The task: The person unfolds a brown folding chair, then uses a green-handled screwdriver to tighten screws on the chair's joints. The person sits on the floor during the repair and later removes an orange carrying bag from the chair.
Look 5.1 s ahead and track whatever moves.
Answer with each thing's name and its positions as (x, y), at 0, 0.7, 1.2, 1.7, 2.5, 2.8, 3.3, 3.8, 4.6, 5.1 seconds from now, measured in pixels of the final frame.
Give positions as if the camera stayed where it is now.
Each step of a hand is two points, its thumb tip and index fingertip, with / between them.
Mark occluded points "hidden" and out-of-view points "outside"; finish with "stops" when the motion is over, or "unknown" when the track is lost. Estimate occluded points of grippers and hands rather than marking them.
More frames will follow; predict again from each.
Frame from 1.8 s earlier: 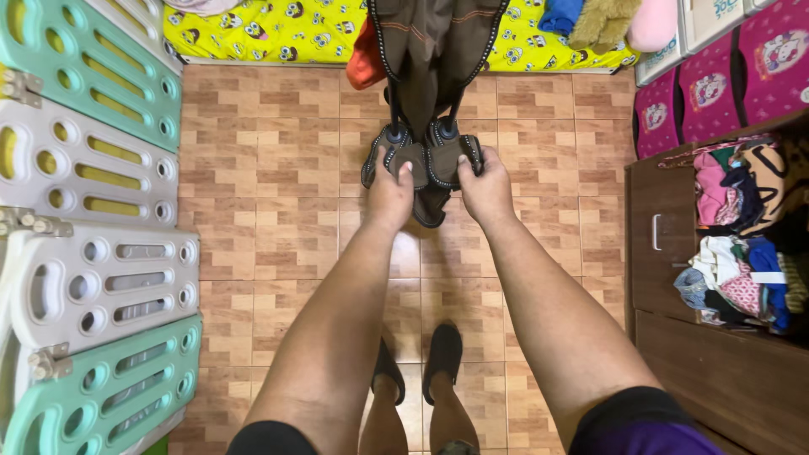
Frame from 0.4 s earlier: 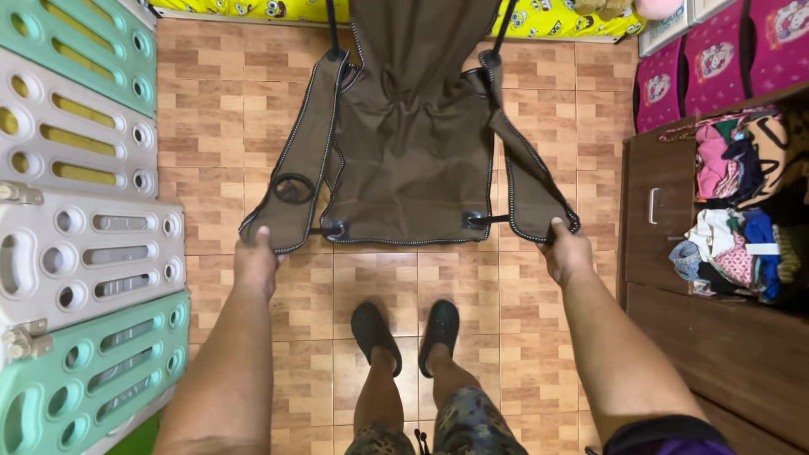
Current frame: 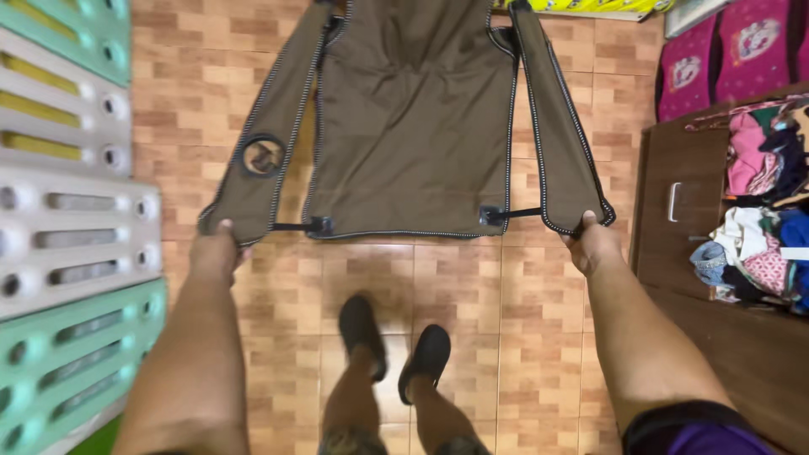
brown folding chair: (411, 107) (419, 102) (419, 102) (419, 102) (419, 102) (419, 102) (415, 86) (434, 81) (436, 142) (394, 132)
left hand: (227, 221)/(230, 228) (316, 235)/(291, 189) (321, 238)/(282, 186) (373, 325)/(328, 268) (299, 222)/(248, 188) (294, 215)/(254, 177) (238, 180)/(225, 174) (399, 180)/(363, 155) (429, 206)/(397, 178) (329, 124)/(289, 105)
right hand: (590, 212)/(581, 212) (519, 228)/(541, 194) (513, 246)/(548, 201) (447, 314)/(490, 265) (573, 190)/(592, 163) (566, 192)/(579, 167) (594, 188)/(602, 178) (482, 170)/(503, 143) (473, 185)/(479, 165) (513, 121)/(521, 108)

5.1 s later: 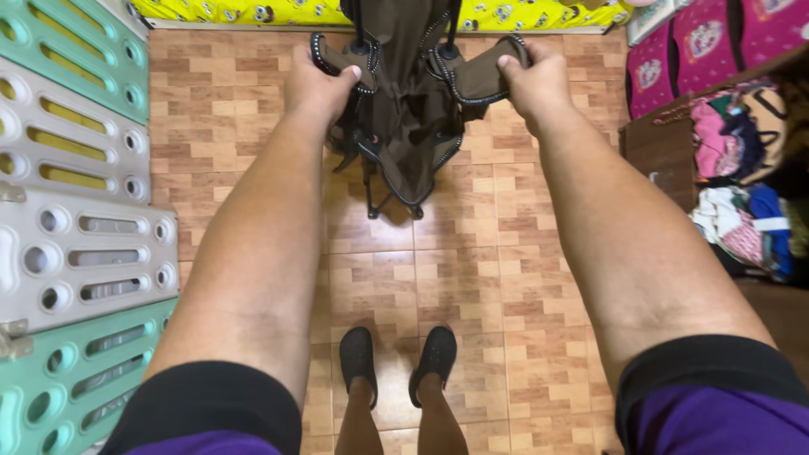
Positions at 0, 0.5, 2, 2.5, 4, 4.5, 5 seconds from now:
brown folding chair: (404, 95) (393, 76) (340, 69) (324, 59) (444, 107) (438, 121) (393, 136)
left hand: (356, 71)/(325, 59) (345, 58)/(314, 45) (322, 95)/(251, 60) (380, 29)/(377, 45) (411, 39)/(400, 27) (486, 175)/(442, 110) (345, 99)/(316, 69)
right hand: (500, 60)/(506, 52) (494, 39)/(499, 30) outside (448, 67)/(434, 68) (615, 0)/outside (484, 50)/(480, 44) (513, 175)/(534, 160)

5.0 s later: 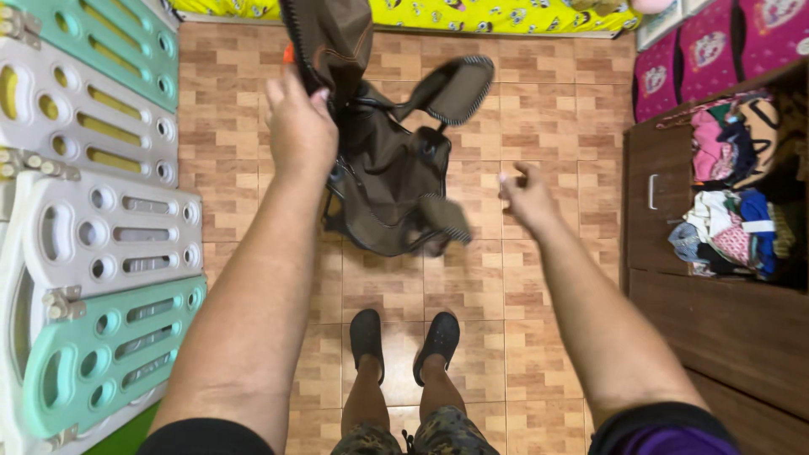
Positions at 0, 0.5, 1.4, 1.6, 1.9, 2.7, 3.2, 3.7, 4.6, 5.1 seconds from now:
brown folding chair: (377, 133) (368, 112) (399, 94) (406, 94) (411, 102) (418, 88) (418, 88) (418, 88) (419, 122) (431, 152)
left hand: (324, 96)/(296, 66) (308, 49)/(304, 34) (305, 142)/(312, 163) (272, 165)/(272, 173) (256, 163)/(271, 180) (404, 162)/(399, 131) (396, 148)/(384, 109) (395, 144)/(383, 101) (291, 221)/(274, 225) (367, 223)/(351, 201)
right hand: (497, 174)/(520, 160) (451, 161)/(451, 160) (499, 152)/(500, 150) (532, 165)/(531, 168) (556, 149)/(546, 153) (429, 159)/(436, 127) (440, 145)/(448, 109) (443, 134)/(455, 99) (554, 203)/(555, 199) (486, 255)/(481, 256)

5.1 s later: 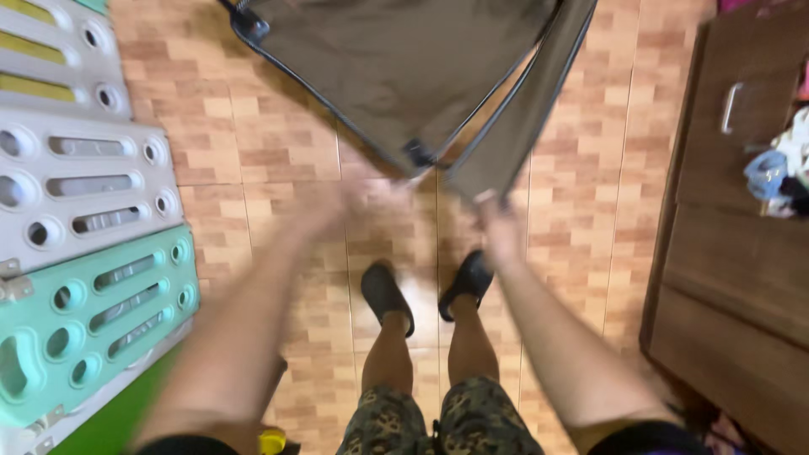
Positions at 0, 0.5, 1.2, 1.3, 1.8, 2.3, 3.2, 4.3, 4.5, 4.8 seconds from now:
brown folding chair: (417, 51) (396, 49) (378, 38) (370, 58) (388, 77) (247, 116) (306, 106) (479, 162) (469, 193) (466, 271)
left hand: (328, 156)/(306, 124) (336, 233)/(338, 185) (485, 212)/(487, 149) (509, 252)/(502, 189) (497, 253)/(522, 218) (365, 248)/(373, 217) (228, 248)/(200, 218) (482, 128)/(492, 69) (456, 188)/(480, 157) (447, 311)/(488, 305)
right hand: (488, 197)/(481, 197) (534, 134)/(532, 139) (482, 186)/(488, 165) (500, 210)/(499, 190) (506, 249)/(516, 229) (612, 50)/(637, 22) (640, 72)/(689, 42) (558, 125)/(565, 92) (577, 179)/(576, 137) (539, 308)/(552, 291)

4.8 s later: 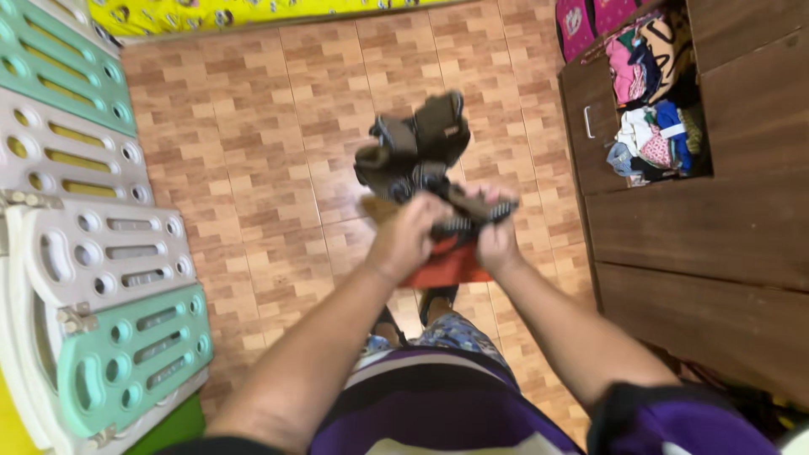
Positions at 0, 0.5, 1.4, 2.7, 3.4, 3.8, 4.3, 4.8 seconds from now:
brown folding chair: (423, 183) (405, 193) (410, 129) (360, 116) (360, 116) (360, 116) (360, 116) (395, 100)
green-handled screwdriver: hidden hidden hidden outside outside outside (662, 448) (459, 261)
left hand: (425, 233)/(447, 212) (391, 270)/(414, 241) (412, 136)/(419, 103) (711, 413)/(758, 382) outside outside (563, 340)/(548, 298) (386, 144)/(366, 92)
right hand: (483, 212)/(485, 194) (446, 250)/(451, 231) (461, 95)/(483, 59) (700, 395)/(728, 375) outside outside (591, 377)/(577, 373) (446, 236)/(437, 228)

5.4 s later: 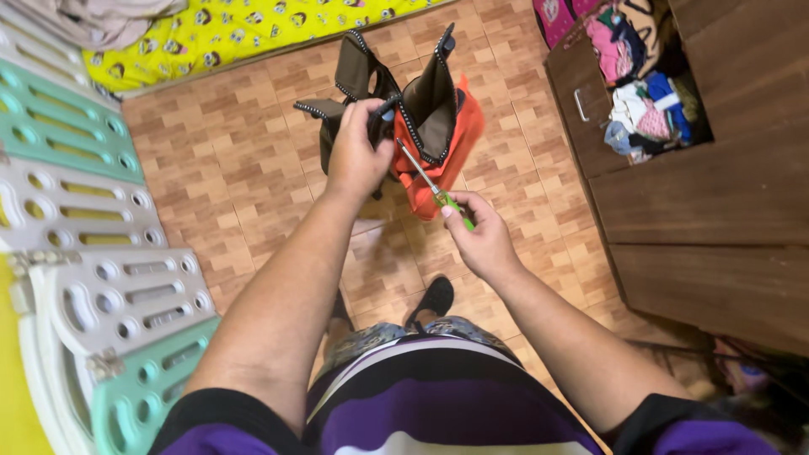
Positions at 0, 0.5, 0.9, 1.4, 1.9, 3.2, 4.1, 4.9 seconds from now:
brown folding chair: (394, 120) (397, 120) (398, 123) (399, 122) (406, 122) (407, 116) (394, 97) (387, 78)
green-handled screwdriver: (436, 191) (419, 186) (417, 186) (412, 184) (411, 184) (412, 166) (321, 36) (328, 28)
left hand: (385, 139)/(383, 107) (387, 143)/(390, 107) (385, 140)/(391, 106) (382, 139)/(388, 103) (383, 140)/(389, 105) (383, 129)/(393, 92) (320, 27)/outside (315, 6)/outside
right hand: (445, 213)/(443, 200) (443, 206)/(438, 200) (443, 201)/(436, 197) (441, 202)/(434, 198) (442, 200)/(433, 201) (429, 188)/(437, 170) (359, 102)/(370, 82) (365, 98)/(369, 85)

